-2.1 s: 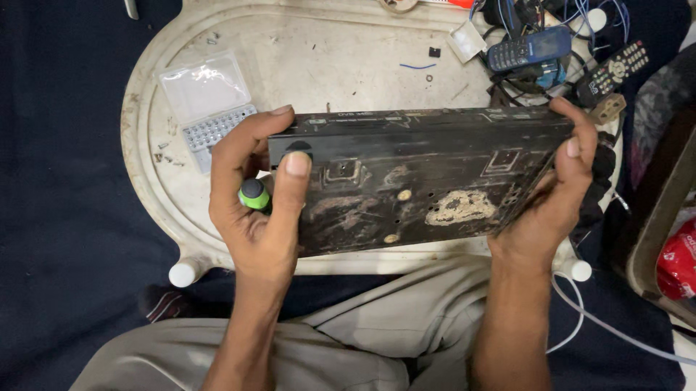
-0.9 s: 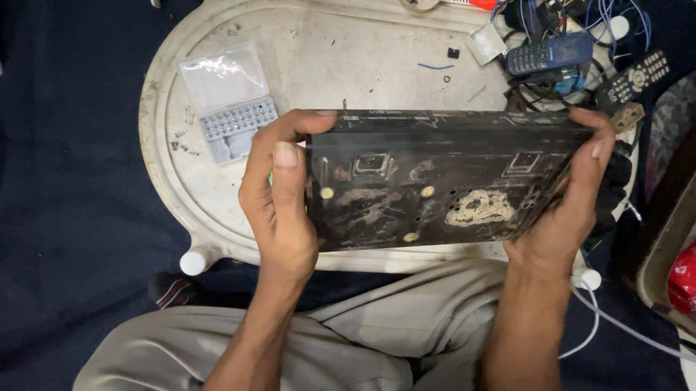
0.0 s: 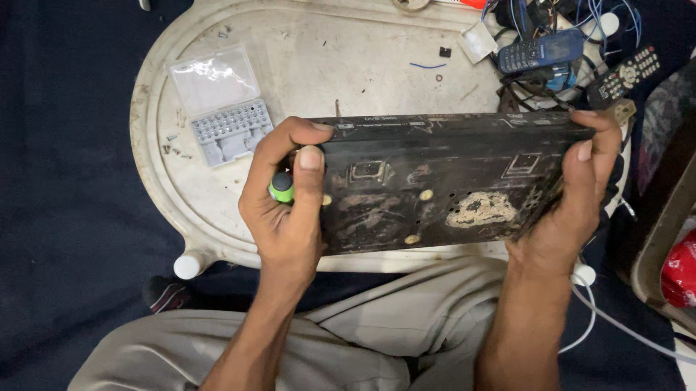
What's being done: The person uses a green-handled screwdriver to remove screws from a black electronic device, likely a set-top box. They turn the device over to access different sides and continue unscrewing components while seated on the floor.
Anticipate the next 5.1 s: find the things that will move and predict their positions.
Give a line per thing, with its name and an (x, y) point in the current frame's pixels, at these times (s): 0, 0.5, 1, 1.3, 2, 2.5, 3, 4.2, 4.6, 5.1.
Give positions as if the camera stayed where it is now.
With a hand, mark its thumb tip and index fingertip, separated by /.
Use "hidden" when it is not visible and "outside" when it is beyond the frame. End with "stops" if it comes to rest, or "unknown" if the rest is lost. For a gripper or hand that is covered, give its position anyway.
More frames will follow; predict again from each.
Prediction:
black set-top box: (440, 187) (436, 188) (430, 186) (438, 185) (407, 176) (408, 200) (417, 209) (431, 213) (431, 215) (414, 200)
green-handled screwdriver: (283, 188) (279, 183) (277, 186) (287, 192) (371, 241) (377, 239) (380, 244) (398, 260) (397, 255) (366, 231)
black plastic front panel of set-top box: (448, 128) (443, 132) (443, 131) (447, 131) (412, 147) (429, 174) (444, 183) (473, 195) (471, 194) (453, 175)
left hand: (314, 156)/(319, 142) (319, 160)/(317, 138) (318, 174)/(308, 139) (335, 181)/(328, 139) (405, 209)/(421, 153) (442, 219)/(393, 150) (457, 235)/(397, 181) (440, 246)/(427, 196) (440, 246)/(428, 193) (428, 230)/(406, 164)
right hand: (582, 151)/(575, 130) (578, 154)/(572, 132) (529, 168)/(582, 130) (534, 167)/(580, 126) (442, 155)/(444, 115) (457, 189)/(439, 150) (482, 204)/(450, 154) (507, 215)/(457, 175) (508, 215)/(456, 173) (490, 194)/(441, 151)

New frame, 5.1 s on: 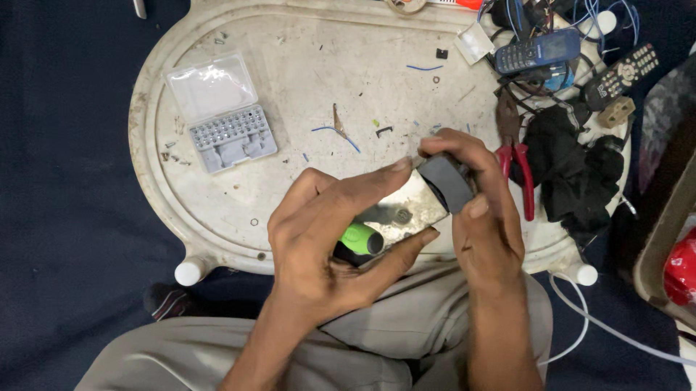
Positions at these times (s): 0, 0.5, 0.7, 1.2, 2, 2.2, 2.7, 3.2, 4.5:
green-handled screwdriver: (360, 239) (360, 236) (359, 239) (371, 241) (371, 233) (368, 230) (365, 233) (358, 239) (372, 253)
black plastic front panel of set-top box: (447, 181) (442, 173) (437, 176) (440, 172) (457, 189) (453, 188) (448, 186) (462, 183) (454, 194)
left hand: (422, 236)/(398, 173) (421, 225)/(398, 168) (422, 223)/(404, 187) (419, 225)/(413, 199) (432, 239)/(402, 176) (432, 237)/(405, 173) (425, 238)/(398, 178) (426, 242)/(400, 176) (421, 243)/(408, 176)
right hand: (483, 201)/(435, 156) (470, 197)/(439, 143) (464, 199)/(433, 147) (464, 199)/(435, 147) (482, 210)/(446, 157) (479, 209)/(443, 160) (473, 212)/(446, 157) (495, 205)/(455, 152) (482, 210)/(444, 160)

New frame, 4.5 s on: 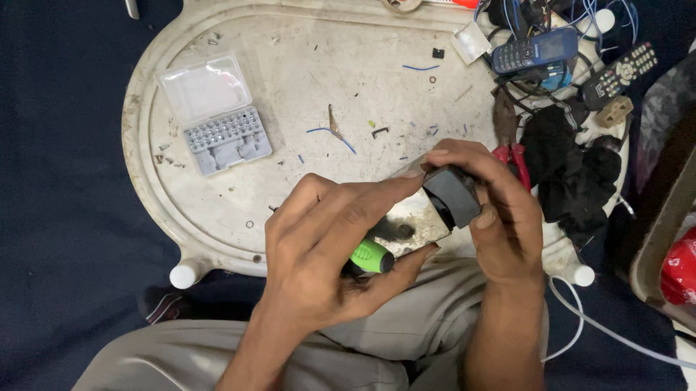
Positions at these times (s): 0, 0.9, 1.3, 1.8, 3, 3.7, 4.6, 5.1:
black set-top box: (411, 220) (412, 221) (418, 218) (422, 225) (411, 228) (424, 218) (394, 206) (371, 206)
green-handled screwdriver: (371, 257) (373, 257) (384, 252) (391, 267) (370, 261) (389, 258) (325, 219) (306, 201)
black plastic front panel of set-top box: (454, 195) (456, 198) (462, 199) (465, 203) (456, 212) (459, 190) (411, 145) (392, 143)
left hand: (421, 246)/(407, 179) (428, 251)/(406, 182) (444, 248)/(412, 189) (429, 251)/(417, 196) (428, 261)/(412, 201) (452, 273)/(415, 199) (384, 213)/(383, 144) (348, 196)/(368, 127)
right hand: (483, 213)/(444, 160) (483, 226)/(451, 163) (486, 233)/(446, 173) (488, 239)/(453, 173) (471, 252)/(444, 181) (482, 238)/(451, 163) (481, 185)/(434, 150) (495, 209)/(414, 145)

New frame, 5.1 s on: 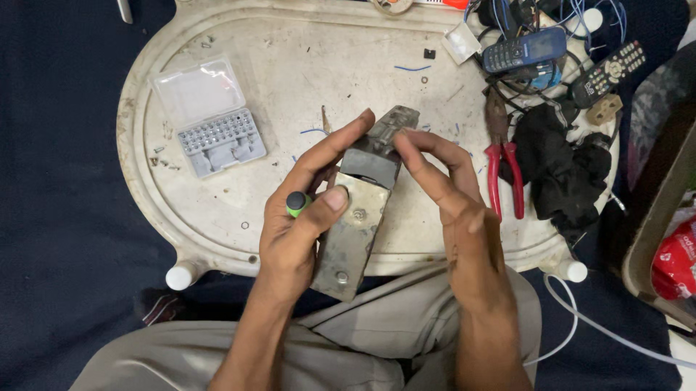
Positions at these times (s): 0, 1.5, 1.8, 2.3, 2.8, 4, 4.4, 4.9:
black set-top box: (361, 209) (436, 199) (438, 198) (440, 200) (436, 195) (420, 192) (430, 203) (421, 199)
green-handled screwdriver: (298, 204) (350, 205) (358, 210) (372, 214) (361, 208) (340, 202) (333, 190) (316, 172)
black plastic front panel of set-top box: (381, 147) (401, 182) (404, 182) (405, 182) (404, 176) (397, 171) (397, 167) (383, 128)
left hand: (339, 198)/(357, 131) (405, 222)/(414, 161) (415, 228)/(419, 155) (421, 222)/(430, 160) (411, 206)/(429, 153) (396, 211)/(397, 157) (386, 199)/(389, 155) (368, 150)/(366, 113)
right hand: (478, 208)/(403, 148) (449, 238)/(467, 165) (448, 231)/(468, 162) (445, 231)/(465, 162) (453, 226)/(476, 153) (427, 217)/(462, 149) (427, 220)/(466, 154) (416, 220)/(458, 142)

